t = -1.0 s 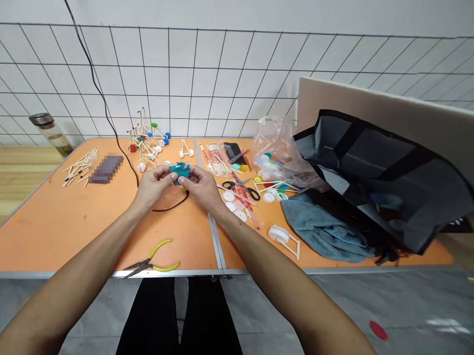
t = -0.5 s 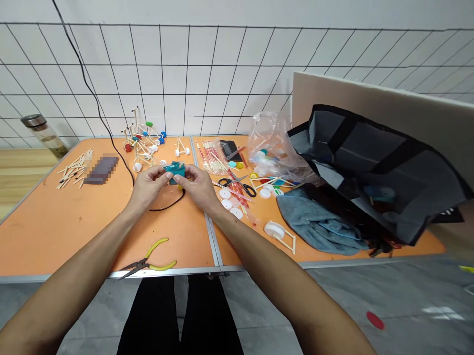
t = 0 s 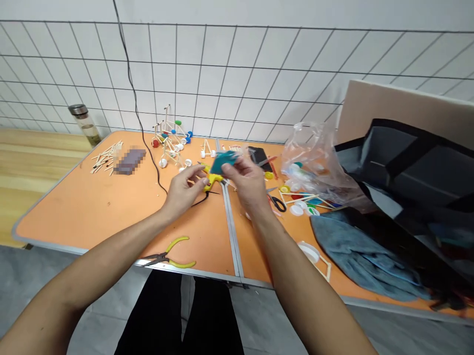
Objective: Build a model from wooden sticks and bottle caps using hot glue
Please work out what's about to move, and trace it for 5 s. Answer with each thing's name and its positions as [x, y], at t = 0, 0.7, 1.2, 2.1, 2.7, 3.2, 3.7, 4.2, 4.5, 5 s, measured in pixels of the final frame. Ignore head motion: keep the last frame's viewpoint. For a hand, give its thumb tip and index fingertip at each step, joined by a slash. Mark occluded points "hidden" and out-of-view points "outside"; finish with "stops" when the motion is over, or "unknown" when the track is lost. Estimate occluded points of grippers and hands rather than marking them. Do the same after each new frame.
teal clay packet: [222, 163] [236, 156] [221, 162] [204, 175] [205, 177] stops
left hand: [207, 178]/[208, 169] [219, 210]/[218, 217] [206, 175]/[203, 181] [205, 176]/[196, 179] [208, 176]/[199, 177] [209, 178]/[198, 179] [208, 177]/[199, 178] [208, 177]/[201, 177] [206, 180]/[201, 178] [206, 181]/[199, 179]
right hand: [219, 163]/[219, 162] [233, 154]/[236, 158] [214, 164]/[216, 162] [197, 176]/[200, 176] [198, 174]/[201, 177] [197, 176]/[200, 178] [200, 174]/[202, 176] [197, 176]/[201, 176] [198, 176]/[202, 176] [199, 177]/[204, 180]

